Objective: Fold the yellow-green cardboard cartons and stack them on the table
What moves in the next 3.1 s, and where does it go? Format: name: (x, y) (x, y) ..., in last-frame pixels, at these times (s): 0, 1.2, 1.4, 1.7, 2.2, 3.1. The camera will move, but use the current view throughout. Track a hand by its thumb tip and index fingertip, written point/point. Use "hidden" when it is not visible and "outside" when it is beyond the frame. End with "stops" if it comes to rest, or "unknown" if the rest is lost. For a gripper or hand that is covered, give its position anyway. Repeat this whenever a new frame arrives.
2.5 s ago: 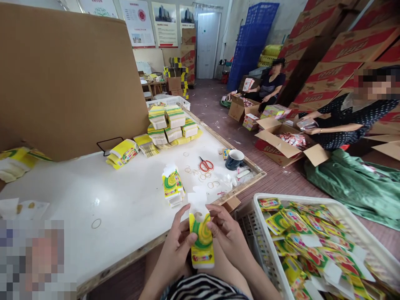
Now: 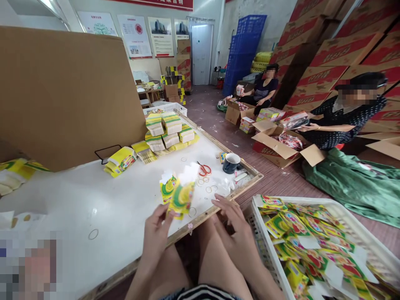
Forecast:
yellow-green cardboard carton: (182, 195) (201, 224) (200, 225) (209, 235) (217, 257) outside
left hand: (176, 210)/(176, 204) (190, 215)/(196, 209) unknown
right hand: (216, 217)/(212, 204) (199, 223)/(201, 202) (201, 224)/(197, 206) (212, 223)/(202, 213) (223, 254)/(212, 251) outside

